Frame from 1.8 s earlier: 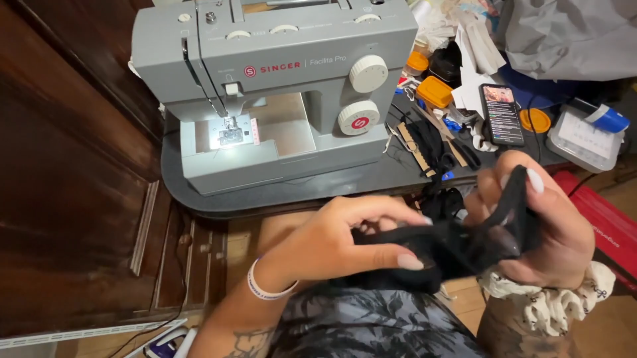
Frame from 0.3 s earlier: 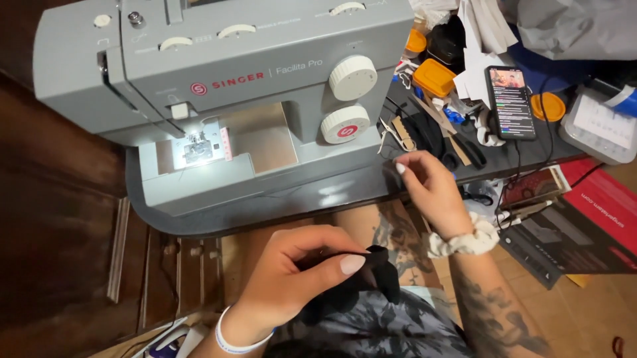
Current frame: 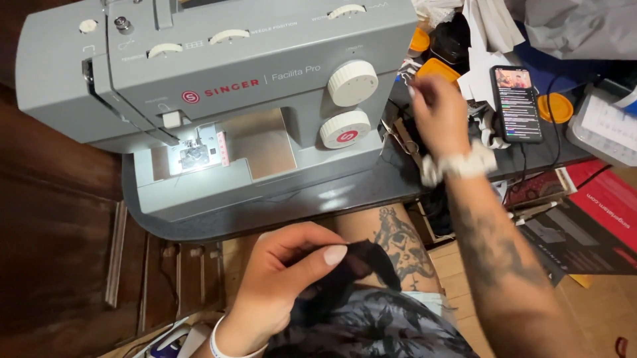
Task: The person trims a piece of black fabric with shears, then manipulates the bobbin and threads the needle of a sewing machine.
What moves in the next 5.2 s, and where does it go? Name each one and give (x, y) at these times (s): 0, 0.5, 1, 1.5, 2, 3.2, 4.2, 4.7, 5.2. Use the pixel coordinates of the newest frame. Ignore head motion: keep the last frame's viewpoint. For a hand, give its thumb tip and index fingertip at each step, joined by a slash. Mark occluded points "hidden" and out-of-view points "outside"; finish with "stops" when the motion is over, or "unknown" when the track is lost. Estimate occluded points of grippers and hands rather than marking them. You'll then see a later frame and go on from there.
black sheer fabric piece: (348, 278) (343, 263) (389, 311) outside outside outside outside outside outside
seam ripper with a pale yellow handle: hidden hidden (519, 84) outside outside outside outside outside outside
left hand: (341, 251)/(345, 247) (345, 231)/(362, 219) (386, 281)/(410, 262) outside outside outside outside outside outside
right hand: (415, 91)/(412, 86) (398, 55)/(396, 48) (512, 88)/(523, 87) outside outside outside outside outside outside

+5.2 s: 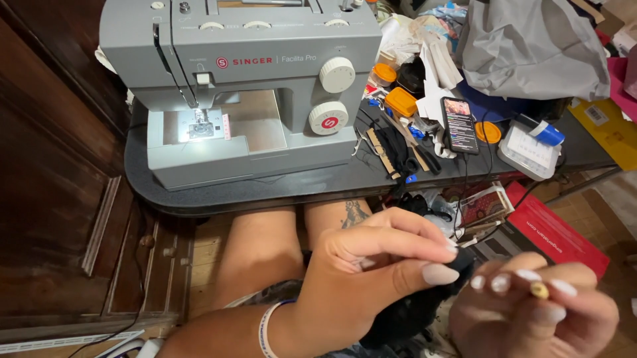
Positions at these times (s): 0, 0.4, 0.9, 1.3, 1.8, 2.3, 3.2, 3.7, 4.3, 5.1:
seam ripper with a pale yellow handle: (536, 288) (512, 289) (509, 290) (507, 290) (503, 281) (505, 285) (506, 279) (504, 280) (496, 272) (504, 277)
right hand: (552, 317)/(557, 297) (537, 317)/(535, 294) (536, 312)/(534, 290) (536, 315)/(531, 290) (524, 288)/(515, 275) (534, 297)/(521, 282) (530, 289)/(519, 277) (525, 288)/(518, 275) (517, 280)/(501, 261) (526, 289)/(516, 274)

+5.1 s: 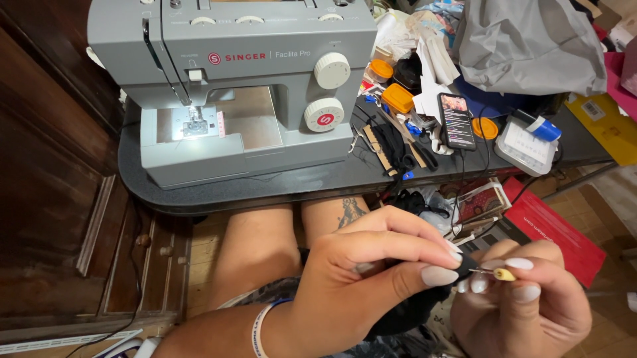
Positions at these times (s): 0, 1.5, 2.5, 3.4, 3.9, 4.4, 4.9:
seam ripper with a pale yellow handle: (501, 273) (514, 275) (496, 285) (494, 284) (494, 283) (493, 283) (512, 269)
right hand: (522, 285)/(512, 270) (531, 299)/(527, 277) (510, 303)/(514, 291) (507, 300)/(512, 291) (511, 300)/(512, 291) (509, 299)/(511, 290) (534, 284)/(516, 269)

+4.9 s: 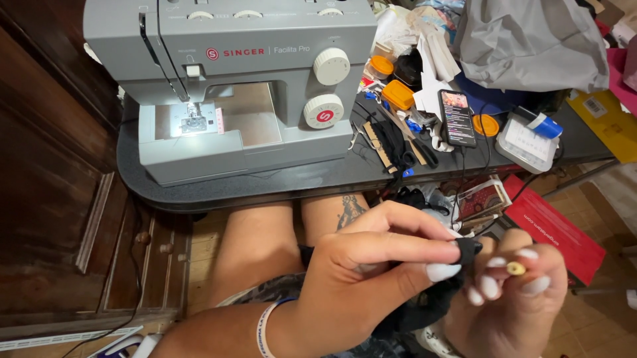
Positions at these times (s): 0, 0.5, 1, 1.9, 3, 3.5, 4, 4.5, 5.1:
black sheer fabric piece: (423, 301) (424, 285) (431, 279) (430, 281) (428, 290) (425, 288) (416, 255) (395, 261) (392, 278)
seam ripper with a pale yellow handle: (514, 267) (493, 237) (520, 327) (525, 310) (533, 282) (536, 280) (475, 314) (471, 339) (493, 239)
left hand: (439, 269)/(454, 256) (420, 255)/(436, 250) (418, 263)/(443, 252) (422, 264)/(447, 254) (426, 264)/(448, 260) (419, 258)/(445, 254) (412, 272)/(402, 241) (389, 239)/(401, 230) (403, 244)/(428, 231)
right hand: (536, 282)/(518, 267) (496, 251)/(472, 200) (464, 277)/(473, 252) (456, 275)/(483, 250) (460, 268)/(480, 248) (484, 252)/(491, 260) (434, 293)/(435, 299) (420, 336)/(426, 337) (480, 248)/(457, 198)

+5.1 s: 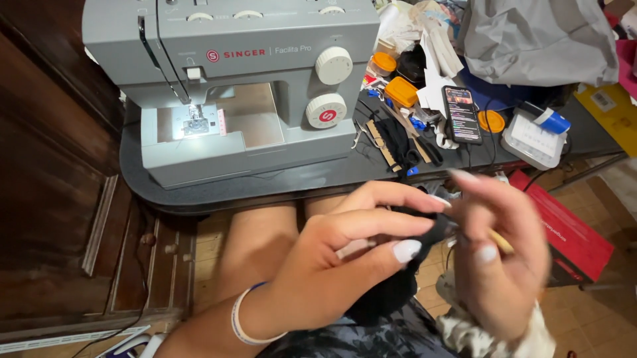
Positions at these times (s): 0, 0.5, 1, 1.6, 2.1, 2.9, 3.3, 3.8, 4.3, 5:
black sheer fabric piece: (396, 283) (369, 290) (407, 272) (417, 271) (373, 279) (334, 207) (354, 204) (322, 197) (338, 222) (330, 240)
seam ripper with a pale yellow handle: (500, 242) (461, 227) (484, 230) (491, 231) (407, 166) (374, 148) (361, 141) stops
left hand: (407, 249)/(432, 235) (404, 238)/(431, 240) (390, 227)/(406, 216) (409, 248)/(425, 230) (386, 260)/(378, 249) (342, 169)/(359, 166) (353, 174)/(366, 169) (310, 159)/(320, 152) (336, 182)/(356, 180) (349, 200)/(351, 191)
right hand: (486, 252)/(462, 199) (447, 254)/(415, 213) (471, 243)/(466, 251) (476, 243)/(467, 250) (389, 171)/(380, 159) (387, 124)/(380, 113) (391, 169)/(385, 164) (386, 198)/(379, 190) (385, 225)/(382, 193) (478, 185)/(462, 186)

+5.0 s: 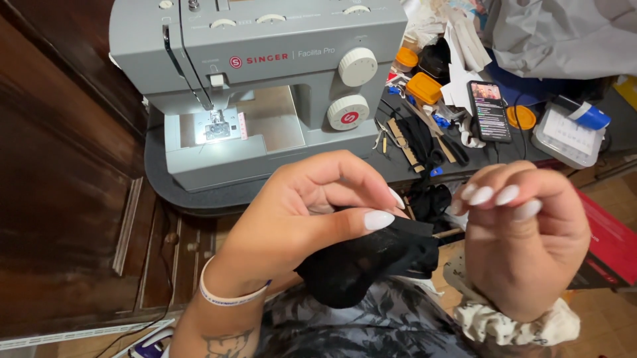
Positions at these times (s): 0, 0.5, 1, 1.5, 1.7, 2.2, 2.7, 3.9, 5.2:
black sheer fabric piece: (363, 261) (369, 265) (368, 256) (347, 251) (363, 257) (400, 277) (422, 312) (423, 316) (431, 298)
seam ripper with a pale yellow handle: (384, 143) (384, 143) (384, 143) hidden hidden hidden (545, 327) (526, 300) outside
left hand: (384, 219)/(384, 207) (393, 232)/(402, 218) (372, 228)/(371, 227) (369, 215)/(354, 220) (390, 218)/(387, 215) (427, 250)/(431, 234) (448, 286)/(459, 274) (453, 287)/(472, 274) (452, 272)/(469, 259)
right hand: (523, 201)/(502, 200) (461, 231)/(461, 230) (468, 121)/(474, 123) (389, 144)/(391, 139) (391, 147)/(397, 142) (469, 111)/(472, 99) (537, 326)/(553, 291) (567, 303)/(546, 276) outside/(636, 259)

